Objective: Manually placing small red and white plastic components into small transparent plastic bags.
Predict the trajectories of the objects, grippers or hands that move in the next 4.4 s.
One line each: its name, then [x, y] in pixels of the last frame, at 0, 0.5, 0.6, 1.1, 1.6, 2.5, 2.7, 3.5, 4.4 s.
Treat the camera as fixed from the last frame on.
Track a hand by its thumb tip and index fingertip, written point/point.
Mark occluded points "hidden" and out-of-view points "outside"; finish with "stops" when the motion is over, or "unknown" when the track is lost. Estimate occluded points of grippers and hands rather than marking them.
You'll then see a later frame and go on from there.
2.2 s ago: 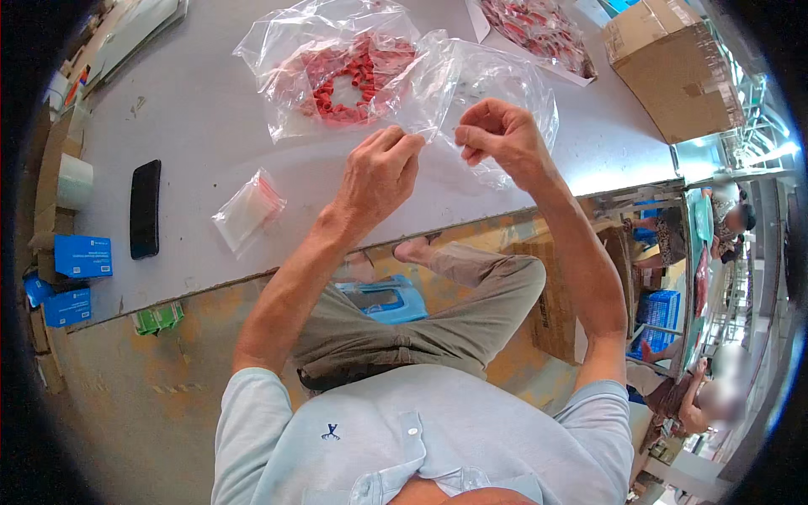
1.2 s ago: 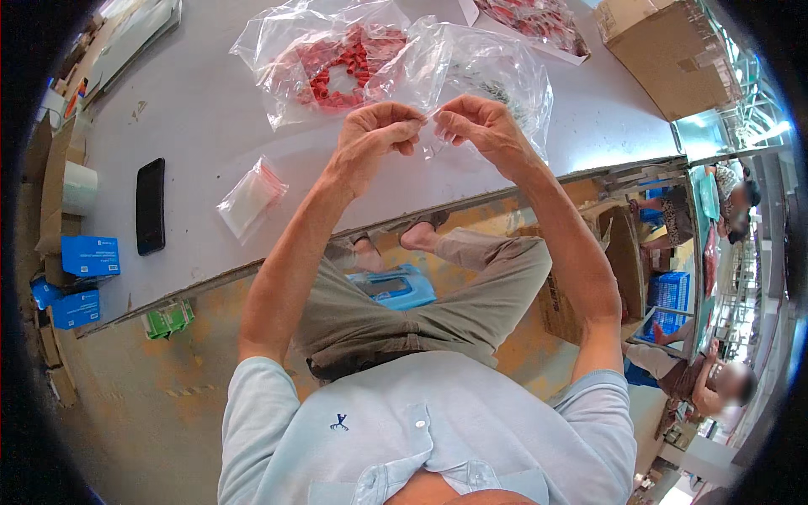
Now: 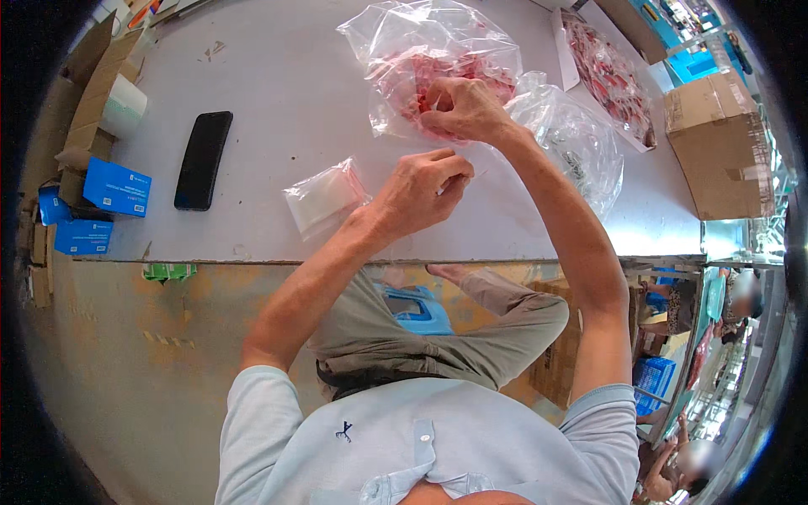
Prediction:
small clear zip bag: [465, 164] [468, 154] [469, 155] [475, 157] [470, 149] [477, 163] [476, 169] [488, 175] [467, 179]
small red plastic piece: hidden [479, 133] [479, 149] hidden hidden [477, 175] [474, 184] hidden [463, 190]
left hand: [461, 179]/[468, 174] [457, 162]/[462, 158] [459, 162]/[463, 158] [460, 164]/[464, 159] [456, 159]/[462, 153] [462, 166]/[473, 152] [468, 163]/[469, 144] [475, 168]/[472, 167] [459, 163]/[458, 158]
right hand: [431, 113]/[435, 103] [487, 127]/[486, 127] [487, 141]/[486, 141] [481, 98]/[482, 93] [464, 96]/[456, 90] [490, 157]/[486, 150] [492, 159]/[487, 156] [488, 164]/[489, 173] [484, 174]/[481, 172]

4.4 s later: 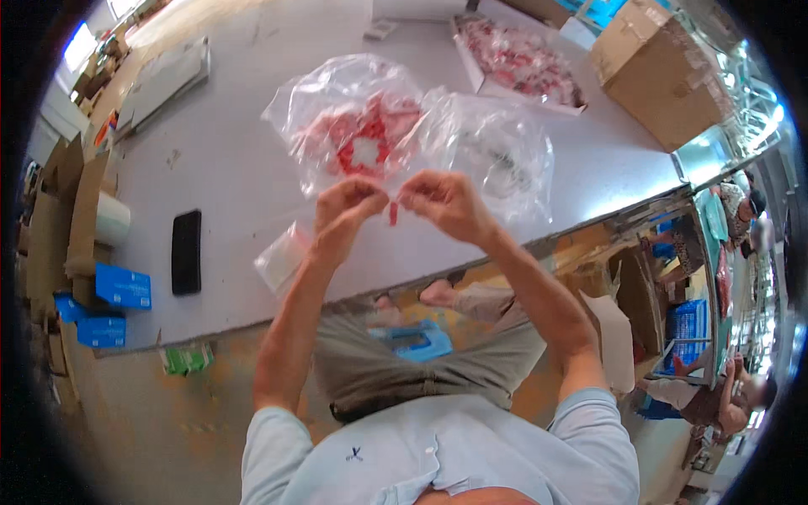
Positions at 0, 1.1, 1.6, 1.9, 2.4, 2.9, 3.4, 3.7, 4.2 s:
small clear zip bag: [393, 208] [391, 209] [386, 209] [386, 216] [391, 208] [429, 198] hidden hidden hidden
small red plastic piece: [393, 218] [386, 219] [382, 222] [382, 226] [388, 220] [422, 204] hidden hidden hidden
left hand: [381, 198]/[380, 193] [388, 197]/[390, 191] [381, 196]/[383, 189] [393, 204]/[390, 197] [385, 195]/[383, 189] [382, 202]/[387, 192] [387, 206]/[389, 204] [415, 275]/[415, 267] [303, 287]/[296, 277]
right hand: [404, 199]/[403, 198] [401, 196]/[400, 197] [405, 199]/[405, 197] [402, 200]/[402, 198] [409, 197]/[408, 197] [448, 185]/[443, 187] [517, 109]/[515, 110] [439, 210]/[434, 207] [317, 233]/[314, 232]

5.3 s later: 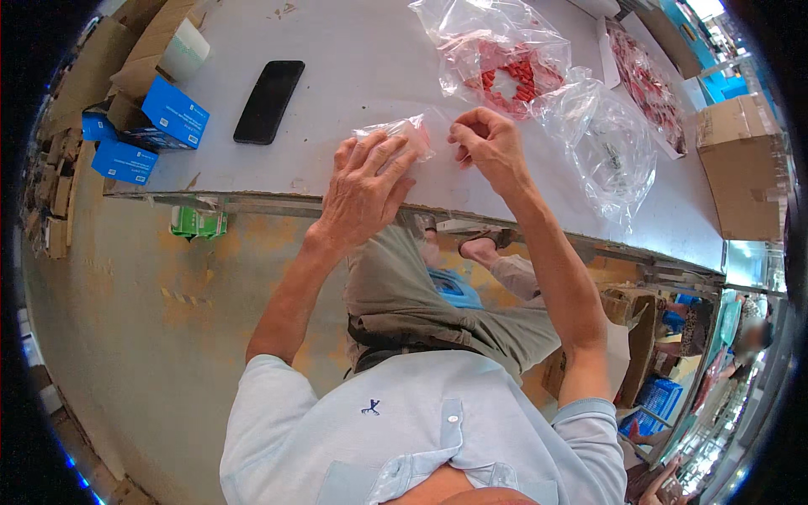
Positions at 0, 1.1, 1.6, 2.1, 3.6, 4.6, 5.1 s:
small clear zip bag: [438, 129] [516, 154] [524, 158] [524, 166] [535, 162] [553, 164] [571, 158]
left hand: [408, 180]/[412, 151] [510, 164]/[505, 161] [524, 170]/[513, 169] [519, 170]/[513, 169] [529, 170]/[529, 163] [540, 171]/[544, 166] [556, 163]/[562, 160]
right hand: [453, 130]/[451, 128] [550, 165]/[552, 157] [532, 165]/[528, 163] [532, 167]/[525, 169] [542, 169]/[539, 173] [613, 178]/[607, 171] [612, 154]/[604, 145]

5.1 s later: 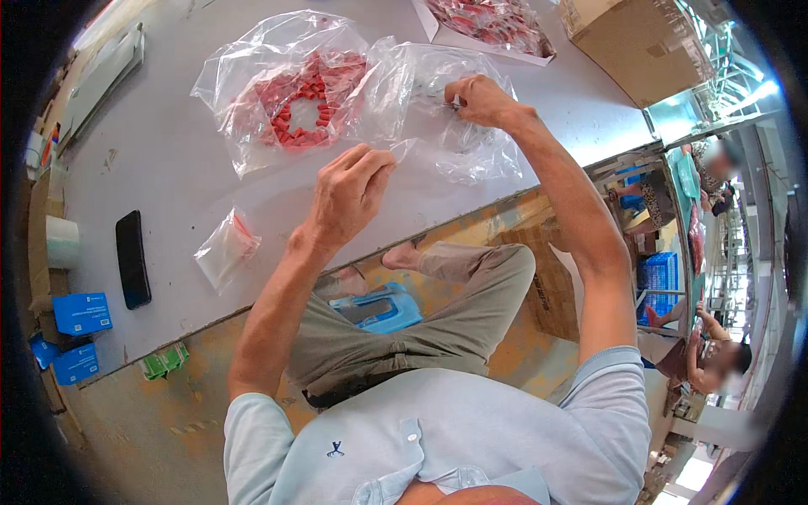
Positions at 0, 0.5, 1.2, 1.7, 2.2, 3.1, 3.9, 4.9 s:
small clear zip bag: [400, 150] [397, 146] [386, 144] [385, 144] [386, 146] [389, 147] [354, 158] [340, 141]
small metal screw: hidden [450, 96] [440, 96] [391, 134] hidden hidden hidden hidden
left hand: [387, 166]/[390, 160] [386, 162]/[388, 156] [378, 159]/[382, 153] [376, 163]/[379, 157] [378, 162]/[380, 155] [380, 166]/[383, 158] [347, 166]/[348, 161] [333, 160]/[333, 157]
right hand: [466, 104]/[453, 100] [454, 101]/[451, 96] [447, 100]/[444, 100] [398, 136]/[396, 136] [401, 138]/[401, 142] [397, 137]/[406, 158] [389, 94]/[387, 100] [311, 89]/[312, 84]

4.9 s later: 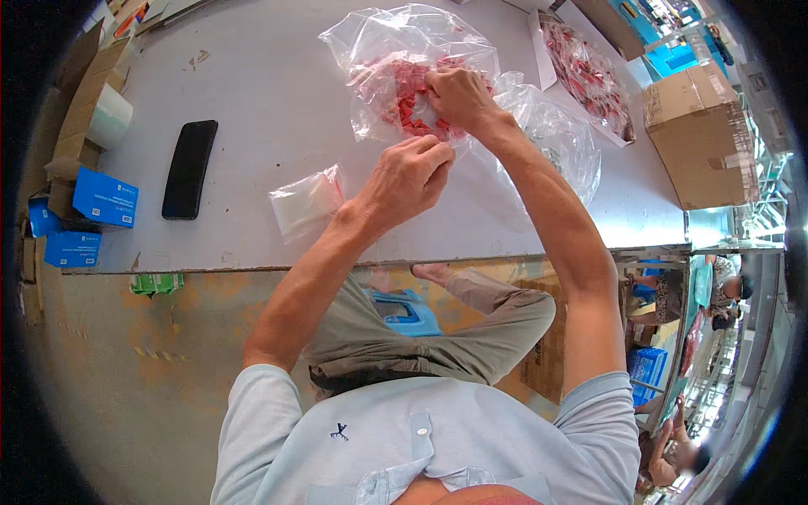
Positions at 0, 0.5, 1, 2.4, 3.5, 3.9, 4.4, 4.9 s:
small clear zip bag: [458, 149] [451, 143] [459, 150] [459, 164] [445, 172] [439, 184] [450, 193] hidden
small red plastic piece: hidden [458, 142] hidden [461, 178] [438, 182] [430, 191] [445, 201] hidden
left hand: [444, 163]/[446, 160] [443, 155]/[444, 151] [446, 163]/[449, 159] [443, 160]/[451, 152] [447, 163]/[449, 159] [445, 168]/[448, 166] [443, 184]/[442, 182] [449, 178]/[449, 174]
right hand: [432, 87]/[432, 83] [466, 139]/[465, 138] [455, 100]/[456, 94] [473, 153]/[468, 151] [463, 162]/[459, 159] [459, 170]/[455, 165] [465, 188]/[468, 180] [617, 98]/[611, 96]

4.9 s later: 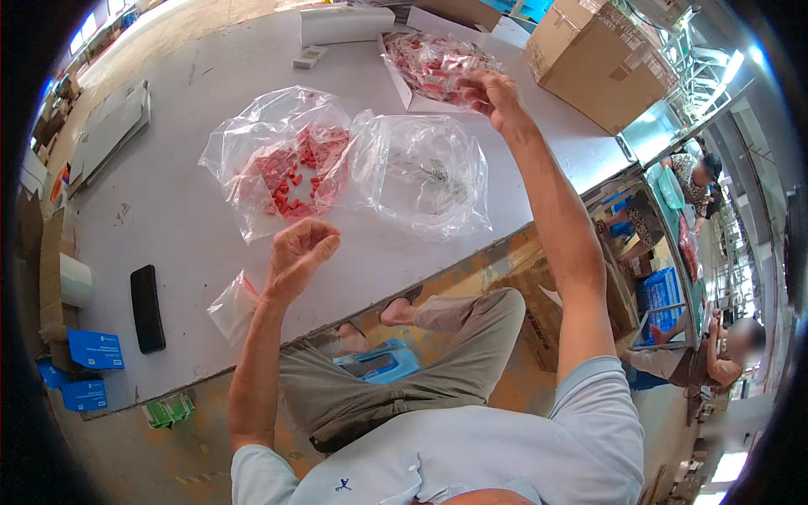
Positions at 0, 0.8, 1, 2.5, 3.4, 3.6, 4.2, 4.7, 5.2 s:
small clear zip bag: hidden hidden hidden [277, 262] [336, 261] [343, 258] [334, 284] [345, 317] [352, 298]
left hand: [335, 240]/[335, 236] [296, 342]/[292, 340] [251, 337]/[240, 326] [256, 327]/[239, 313] [338, 281]/[334, 284] [344, 278]/[338, 283] [339, 302]/[333, 307] [334, 318]/[336, 316] [347, 304]/[345, 302]
right hand: [466, 79]/[460, 80] [315, 275]/[306, 272] [267, 280]/[262, 277] [297, 256]/[288, 249] [365, 263]/[366, 256] [352, 272]/[354, 267] [350, 290]/[345, 288] [353, 314]/[349, 315] [361, 297]/[359, 306]

